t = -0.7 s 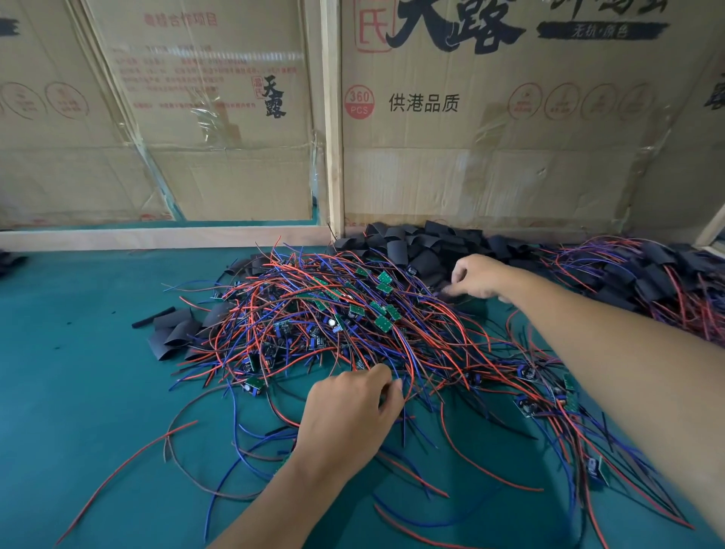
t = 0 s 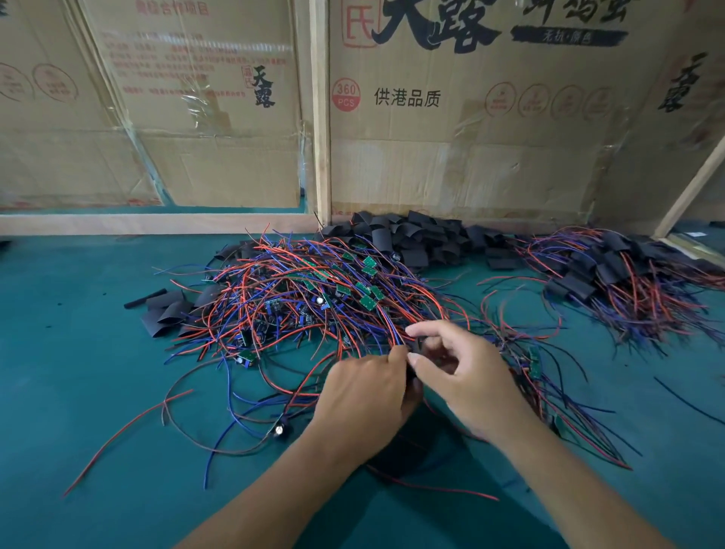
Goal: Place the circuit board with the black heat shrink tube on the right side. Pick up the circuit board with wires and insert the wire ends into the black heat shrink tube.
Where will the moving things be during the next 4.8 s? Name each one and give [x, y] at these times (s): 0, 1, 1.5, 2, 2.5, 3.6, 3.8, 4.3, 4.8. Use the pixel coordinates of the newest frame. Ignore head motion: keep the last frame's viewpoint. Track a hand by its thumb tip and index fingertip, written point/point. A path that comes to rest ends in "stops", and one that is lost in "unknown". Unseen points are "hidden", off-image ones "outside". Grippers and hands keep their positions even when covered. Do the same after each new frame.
black heat shrink tube: [415, 358] [437, 332] [452, 319] [461, 319] [462, 327] [459, 336] [450, 340] [426, 341] [427, 338]
small circuit board with red and blue wires: hidden hidden [339, 248] [335, 295] [328, 304] [329, 307] [335, 308] [397, 332] [404, 335]
left hand: [423, 373]/[402, 369] [338, 292]/[307, 317] [334, 232]/[356, 244] [333, 297]/[344, 284] [323, 306]/[333, 295] [326, 310]/[339, 299] [332, 316]/[345, 303] [394, 343]/[394, 328] [401, 346]/[391, 336]
right hand: [409, 362]/[403, 339] [426, 349]/[425, 322] [442, 334]/[440, 313] [461, 336]/[452, 300] [466, 342]/[449, 306] [464, 351]/[444, 314] [454, 357]/[437, 318] [425, 359]/[421, 319] [428, 356]/[422, 316]

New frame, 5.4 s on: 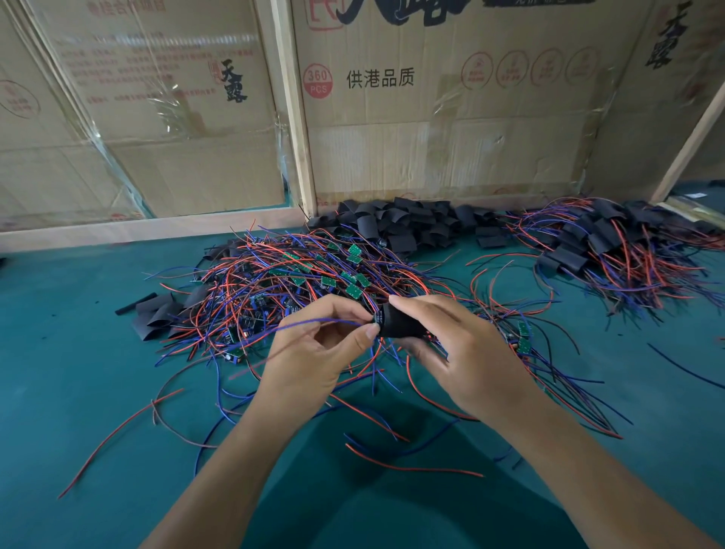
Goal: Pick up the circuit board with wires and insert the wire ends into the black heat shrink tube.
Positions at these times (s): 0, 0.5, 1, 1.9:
left hand: [376, 327]/[369, 323] [372, 319]/[377, 324] [377, 323]/[384, 335] [357, 333]/[351, 351]
right hand: [403, 338]/[396, 296] [401, 338]/[395, 298] [400, 344]/[390, 317] [597, 189]/[623, 162]

